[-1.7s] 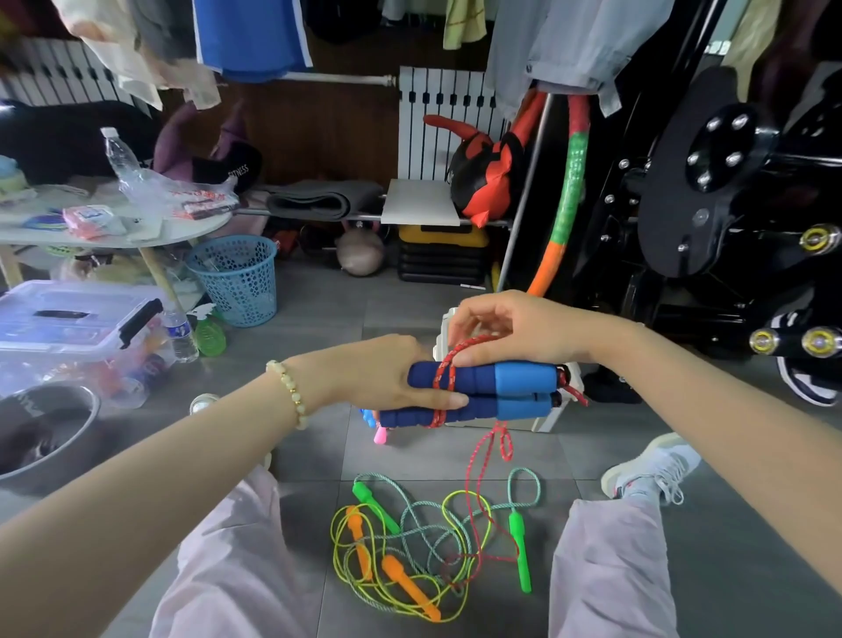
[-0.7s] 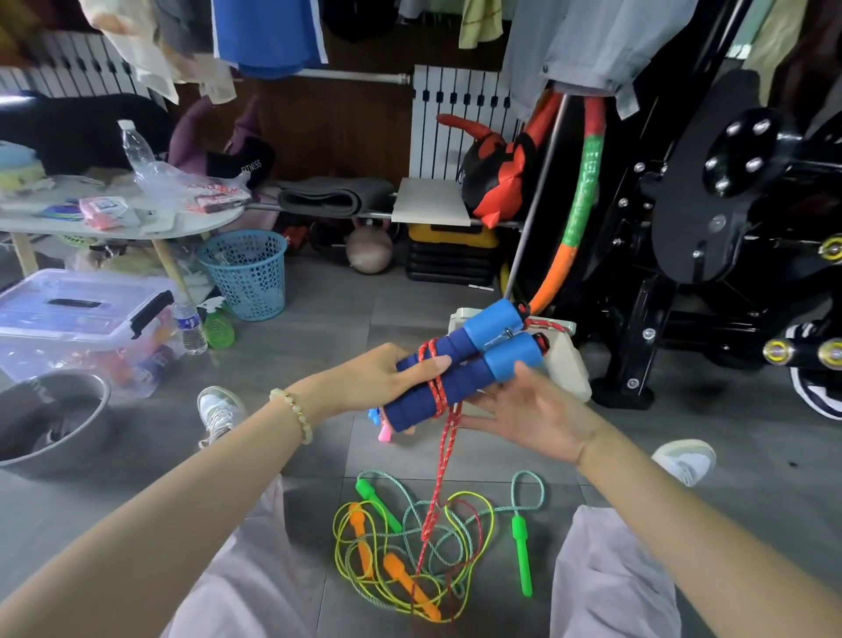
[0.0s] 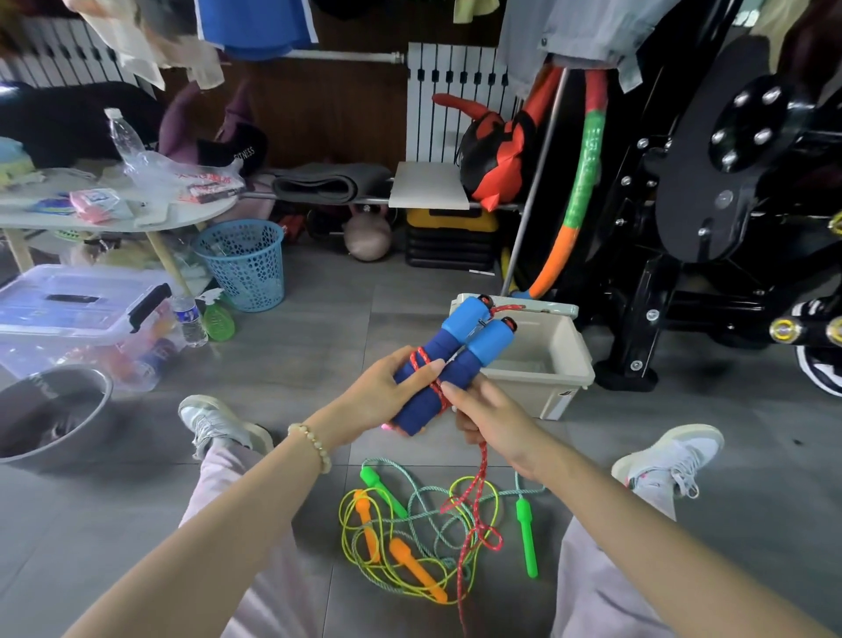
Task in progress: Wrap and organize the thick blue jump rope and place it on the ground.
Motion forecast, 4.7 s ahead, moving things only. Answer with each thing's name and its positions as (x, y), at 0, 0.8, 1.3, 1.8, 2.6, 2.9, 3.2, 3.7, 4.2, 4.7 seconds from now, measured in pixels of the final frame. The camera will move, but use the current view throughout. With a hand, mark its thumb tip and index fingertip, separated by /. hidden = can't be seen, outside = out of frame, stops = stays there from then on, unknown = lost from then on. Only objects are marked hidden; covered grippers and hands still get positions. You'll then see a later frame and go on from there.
thick blue-handled jump rope with red cord: (445, 366) (443, 423) (446, 417) (449, 431) (440, 425) (443, 419) (442, 416) (447, 376) (430, 367) (432, 394)
left hand: (443, 362)/(435, 372) (456, 424)/(450, 416) (459, 424)/(446, 410) (456, 432)/(434, 419) (441, 398)/(450, 361) (444, 398)/(468, 366) (443, 393)/(441, 392) (433, 355)/(431, 373) (418, 342)/(411, 354) (452, 362)/(436, 373)
right hand: (442, 384)/(439, 382) (456, 397)/(453, 396) (445, 397)/(461, 399) (452, 410)/(464, 409) (458, 413)/(442, 376) (468, 405)/(451, 383) (476, 413)/(457, 392) (457, 384)/(431, 368) (448, 405)/(444, 398) (431, 390)/(434, 393)

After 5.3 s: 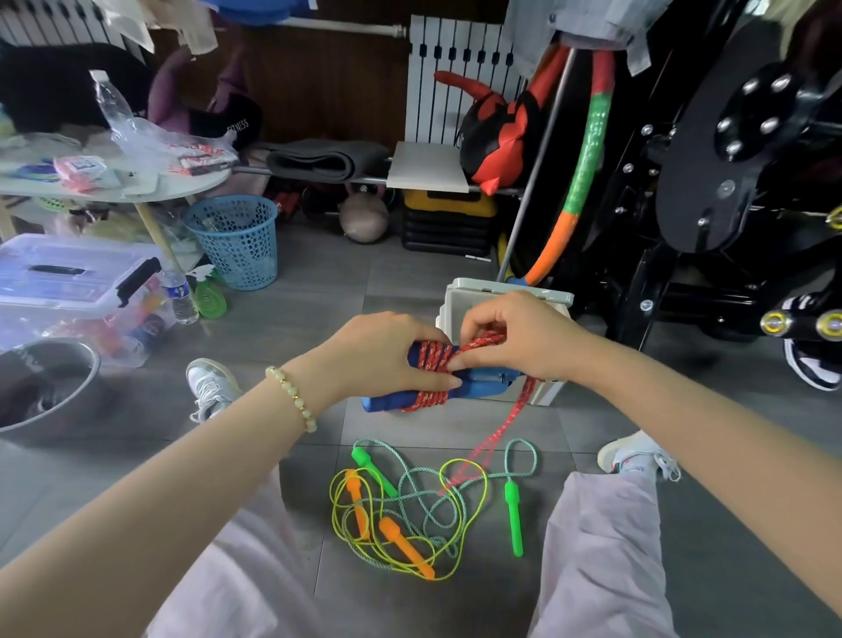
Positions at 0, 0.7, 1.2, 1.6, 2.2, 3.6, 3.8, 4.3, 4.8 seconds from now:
thick blue-handled jump rope with red cord: (437, 372) (452, 397) (428, 359) (402, 352) (423, 397) (421, 355) (422, 355) (408, 373) (429, 427)
left hand: (462, 373)/(448, 353) (463, 386)/(468, 320) (422, 340)/(424, 341) (398, 328)/(390, 337) (449, 403)/(423, 393) (420, 336)/(427, 331) (427, 334)/(421, 355) (416, 340)/(400, 370) (460, 424)/(434, 412)
right hand: (445, 364)/(463, 359) (470, 341)/(447, 358) (486, 336)/(432, 363) (439, 388)/(445, 403) (435, 384)/(444, 379) (480, 343)/(432, 369) (421, 391)/(417, 388) (425, 373)/(439, 390) (428, 402)/(442, 398)

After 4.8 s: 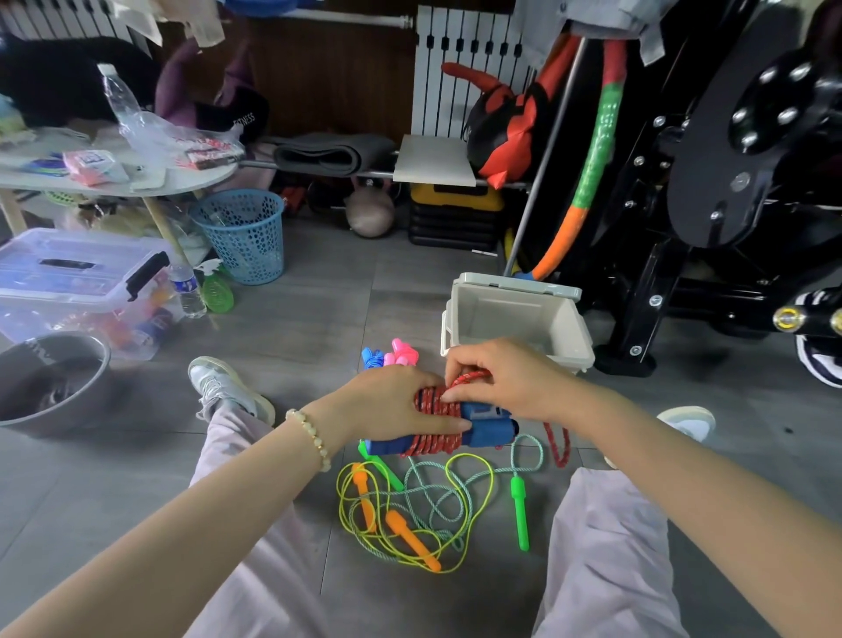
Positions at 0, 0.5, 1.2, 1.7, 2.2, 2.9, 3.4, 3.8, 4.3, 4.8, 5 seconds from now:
thick blue-handled jump rope with red cord: (438, 421) (448, 431) (441, 401) (429, 362) (417, 351) (446, 345) (444, 362) (442, 373) (435, 381) (428, 380) (429, 356)
left hand: (469, 418)/(443, 406) (466, 412)/(461, 406) (441, 370)/(464, 350) (417, 332)/(410, 348) (407, 324)/(387, 338) (433, 322)/(434, 320) (433, 336)/(434, 331) (432, 351)/(430, 349) (434, 351)/(429, 355) (428, 348)/(422, 356) (423, 339)/(411, 317)
right hand: (438, 396)/(452, 392) (450, 384)/(453, 383) (514, 333)/(449, 354) (436, 391)/(431, 384) (438, 370)/(439, 378) (462, 305)/(463, 316) (452, 325)/(448, 334) (446, 340)/(430, 341) (448, 355)/(445, 352) (429, 358)/(426, 355) (435, 342)/(430, 343)

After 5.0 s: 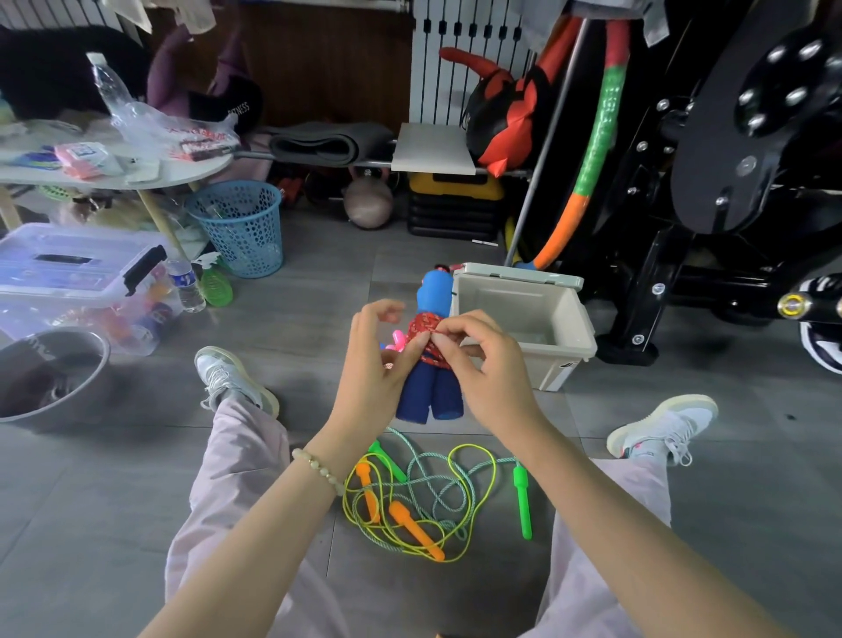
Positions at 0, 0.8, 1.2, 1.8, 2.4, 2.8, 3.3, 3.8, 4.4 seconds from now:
thick blue-handled jump rope with red cord: (430, 347) (418, 349) (414, 350) (424, 356) (415, 364) (421, 357) (420, 366) (393, 340) (412, 337)
left hand: (424, 330)/(412, 309) (413, 325)/(414, 305) (407, 329)/(408, 314) (411, 334)/(410, 323) (416, 352)/(420, 358) (409, 345)/(407, 317) (419, 333)/(442, 345) (391, 320)/(404, 330) (408, 323)/(418, 328)
right hand: (436, 333)/(431, 335) (425, 339)/(425, 329) (429, 341)/(433, 344) (439, 310)/(444, 315) (427, 356)/(419, 348) (430, 340)/(422, 340) (419, 356)/(421, 355) (412, 353)/(416, 358) (416, 336)/(414, 338)

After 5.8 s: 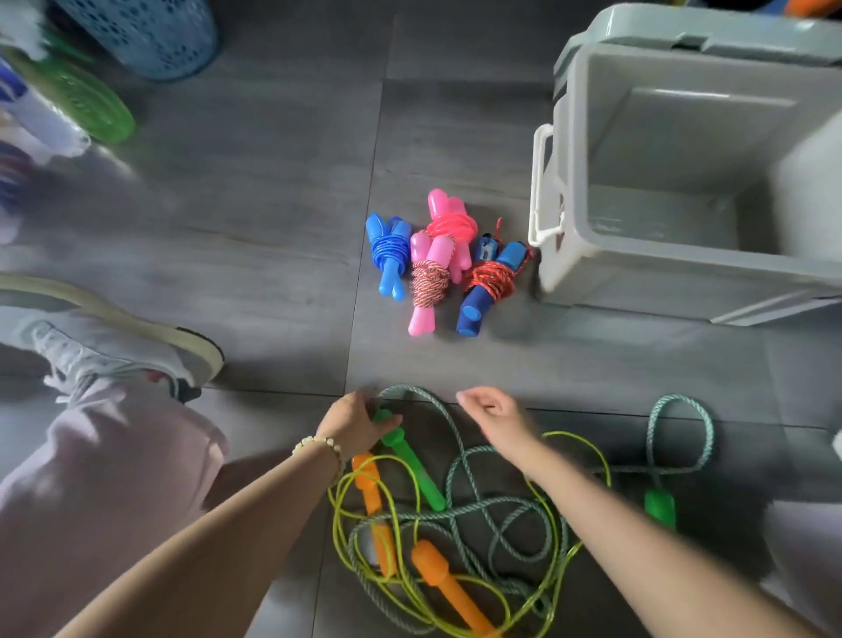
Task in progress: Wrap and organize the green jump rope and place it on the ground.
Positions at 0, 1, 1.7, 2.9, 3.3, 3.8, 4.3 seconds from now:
green jump rope: (474, 506) outside hidden hidden hidden hidden hidden
yellow jump rope with orange handles: (434, 553) (434, 553) (434, 553) (434, 553) outside outside hidden
right hand: (457, 398)/(460, 399) outside unknown

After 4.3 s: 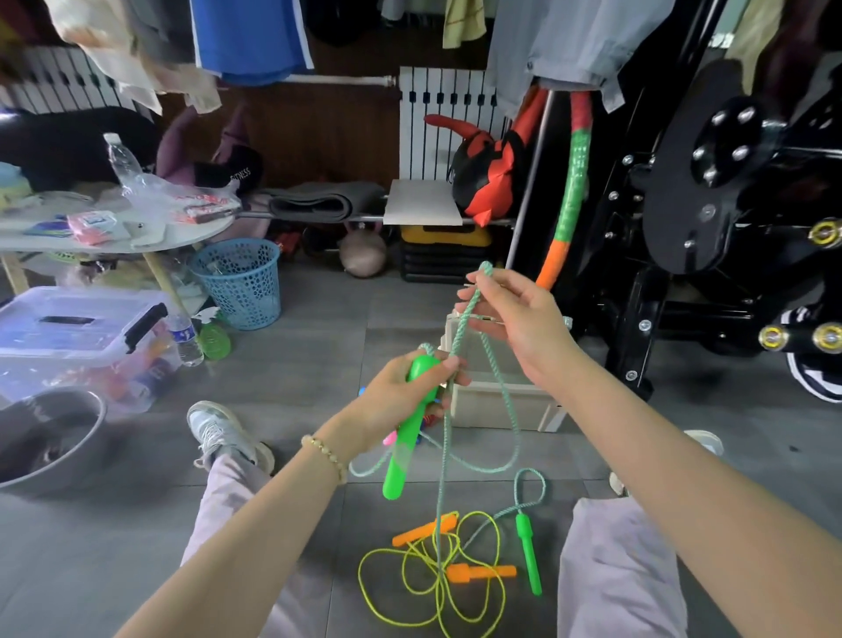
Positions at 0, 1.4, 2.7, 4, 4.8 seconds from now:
green jump rope: (428, 401) (411, 366) (430, 378) (430, 418) (420, 438)
left hand: (458, 361)/(463, 374) (416, 255)/(417, 264) (464, 319)/(466, 334) (469, 373)/(476, 389) (419, 351)/(433, 365)
right hand: (479, 275)/(466, 278) (432, 358)/(415, 374) (479, 235)/(460, 241) (449, 279)/(432, 284) (465, 335)/(446, 345)

